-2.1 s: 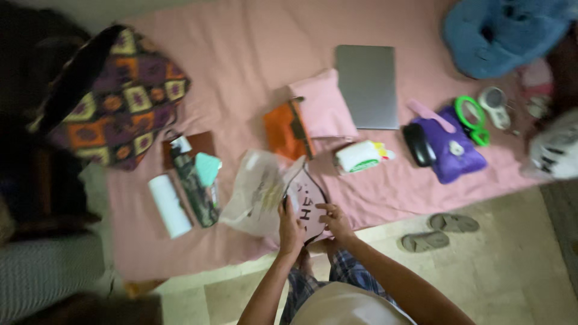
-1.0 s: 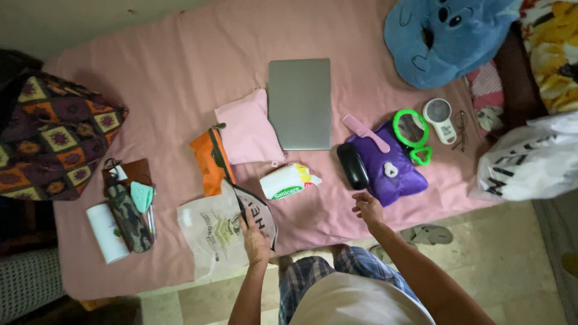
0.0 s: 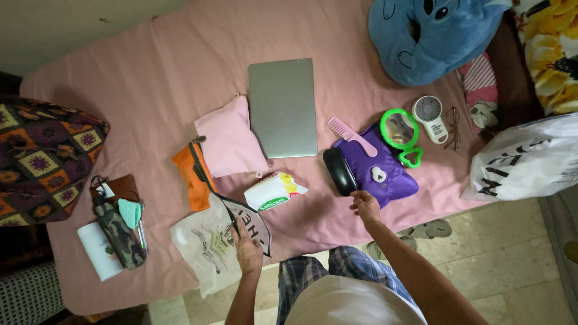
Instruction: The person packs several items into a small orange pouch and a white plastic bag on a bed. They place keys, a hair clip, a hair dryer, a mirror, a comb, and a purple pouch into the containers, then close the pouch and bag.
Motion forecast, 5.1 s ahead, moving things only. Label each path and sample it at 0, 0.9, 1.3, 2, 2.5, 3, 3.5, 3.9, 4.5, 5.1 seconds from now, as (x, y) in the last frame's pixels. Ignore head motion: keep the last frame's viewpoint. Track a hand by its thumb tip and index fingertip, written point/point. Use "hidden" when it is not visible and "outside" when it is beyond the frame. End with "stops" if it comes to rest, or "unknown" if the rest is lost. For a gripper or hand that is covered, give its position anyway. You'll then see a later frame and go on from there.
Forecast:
translucent plastic zip bag: (219, 242) (221, 246) (223, 246) (224, 263) (220, 256) (223, 252) (224, 256) (237, 264) (245, 254) (314, 212)
black glasses case: (340, 172) (340, 172) (341, 176) (335, 175) (295, 190) (289, 180) (286, 183) stops
left hand: (255, 240)/(236, 217) (257, 246)/(237, 222) (257, 253)/(235, 231) (253, 283)/(231, 264) (254, 278)/(231, 259) (254, 272)/(231, 252) (259, 263)/(237, 244) (271, 262)/(248, 245) (286, 246)/(266, 226) (363, 218)/(367, 194)
right hand: (356, 199)/(352, 194) (351, 198)/(353, 188) (345, 190)/(359, 173) (333, 195)/(352, 187) (307, 214)/(312, 197) (310, 202)/(309, 187) (338, 201)/(333, 192) (309, 223)/(306, 219) (285, 232)/(281, 223) (410, 183)/(412, 178)

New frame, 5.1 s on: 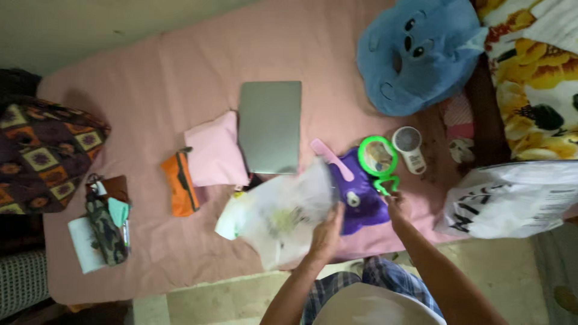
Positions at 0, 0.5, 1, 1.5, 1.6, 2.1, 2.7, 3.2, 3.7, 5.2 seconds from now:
translucent plastic zip bag: (287, 217) (315, 190) (320, 177) (313, 181) (314, 181) (320, 180) (318, 187) (326, 190) (310, 194) (310, 198)
green hand mirror: (379, 162) (373, 158) (404, 144) (349, 117) stops
white handheld fan: (409, 148) (409, 148) (409, 148) (409, 148) (409, 148) (403, 130) (402, 148) (340, 198) (302, 185) hidden
left hand: (334, 224)/(337, 202) (333, 224)/(323, 199) (350, 191)/(343, 167) (338, 207)/(325, 184) (341, 207)/(329, 183) (347, 212)/(337, 186) (355, 211)/(347, 186) (372, 221)/(363, 189) (341, 219)/(328, 193) (326, 230)/(310, 210)
right hand: (384, 192)/(387, 188) (376, 175)/(377, 170) (422, 172)/(419, 156) (369, 146)/(366, 146) (368, 146)/(365, 146) (380, 143)/(388, 141) (397, 175)/(397, 173) (348, 211)/(350, 210) (327, 210)/(330, 213) (374, 156)/(375, 147)

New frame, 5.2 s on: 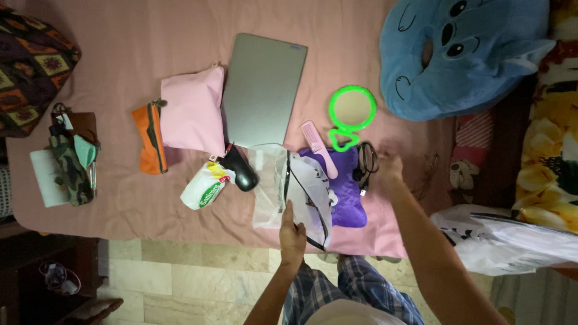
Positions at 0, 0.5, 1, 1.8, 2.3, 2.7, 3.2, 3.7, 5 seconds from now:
purple hot water pouch: (343, 190) (343, 190) (340, 191) (394, 197) (377, 187) (362, 173) (359, 173) (352, 189) (338, 211)
black power cord: (366, 165) (363, 186) (347, 194) (421, 202) (398, 209) (378, 193) (373, 193) (388, 197) (397, 153)
left hand: (299, 228)/(288, 204) (299, 228)/(287, 203) (322, 227)/(320, 201) (333, 220)/(336, 194) (341, 209)/(334, 178) (344, 214)/(332, 186) (361, 221)/(358, 190) (327, 196)/(321, 179) (325, 182)/(325, 182)
right hand: (371, 157)/(375, 148) (357, 189)/(368, 185) (340, 199)/(348, 199) (397, 202)/(397, 193) (372, 205)/(375, 194) (358, 188)/(355, 181) (361, 198)/(355, 200) (377, 196)/(380, 203) (339, 209)/(336, 200)

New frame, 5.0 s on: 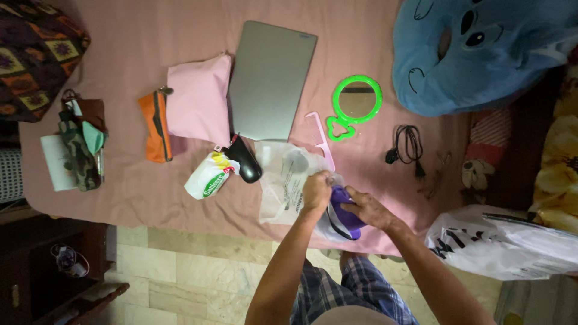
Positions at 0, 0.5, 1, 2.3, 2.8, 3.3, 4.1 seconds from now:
translucent plastic zip bag: (296, 188) (304, 188) (309, 188) (315, 200) (333, 207) (351, 205) (351, 213)
purple hot water pouch: (343, 212) (358, 222) (341, 208) (323, 207) (319, 208) (304, 197) (300, 196)
left hand: (330, 179)/(330, 179) (361, 194)/(362, 196) (385, 184)/(386, 182) (386, 204)/(385, 206) (316, 235)/(308, 250) (384, 273)/(372, 265) (361, 275)/(359, 265)
right hand: (343, 208)/(341, 198) (350, 211)/(353, 206) (369, 196)/(370, 194) (344, 209)/(340, 201) (350, 207)/(347, 199) (345, 198)/(343, 190) (341, 195)/(338, 188)

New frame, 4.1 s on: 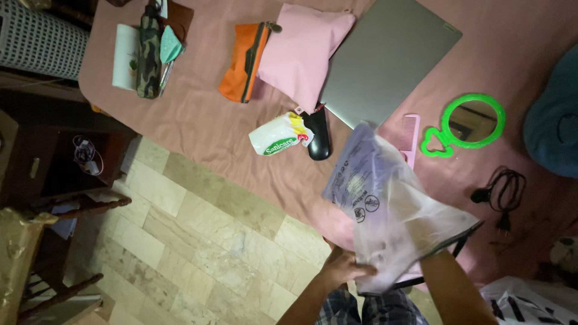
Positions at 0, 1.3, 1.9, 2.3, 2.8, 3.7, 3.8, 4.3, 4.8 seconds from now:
translucent plastic zip bag: (390, 212) (395, 195) (394, 188) (399, 194) (399, 186) (411, 188) (408, 187) (409, 184) (397, 188)
white handheld fan: hidden hidden (389, 180) (376, 149) (379, 145) stops
purple hot water pouch: (363, 176) (350, 170) stops
black power cord: (503, 194) (503, 194) (503, 194) (503, 194) (503, 194) (468, 191) (487, 216) hidden hidden
left hand: (375, 273)/(374, 262) (331, 169)/(328, 152) (434, 238)/(428, 212) (416, 249)/(427, 236) (396, 209)/(405, 190) (398, 226)/(414, 221) (397, 224)/(417, 210) (397, 225)/(426, 201) (405, 251)/(437, 222)
right hand: (384, 189)/(382, 181) (419, 231)/(418, 224) (398, 211)/(394, 202) (387, 191)/(383, 182) (388, 223)/(382, 209) (446, 199)/(470, 185) (459, 210)/(468, 201) (373, 209)/(365, 204) (376, 196)/(369, 190)

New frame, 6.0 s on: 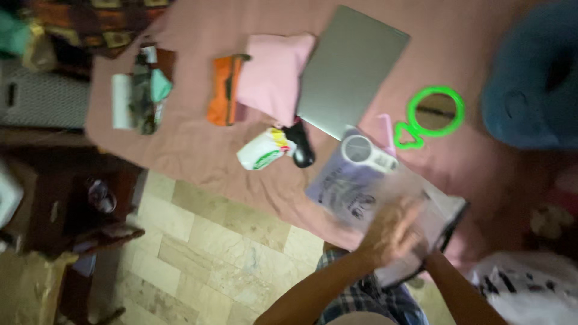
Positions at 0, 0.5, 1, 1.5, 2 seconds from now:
translucent plastic zip bag: (384, 203) (386, 217) (387, 212) (339, 197) (339, 197)
left hand: (415, 233)/(412, 201) (395, 235)/(386, 208) (354, 260)/(352, 248) (326, 248)/(325, 240) (279, 248)/(282, 243)
right hand: (402, 205)/(391, 198) (459, 237)/(438, 216) (457, 228)/(475, 220) (359, 183)/(370, 189) (316, 208)/(312, 202)

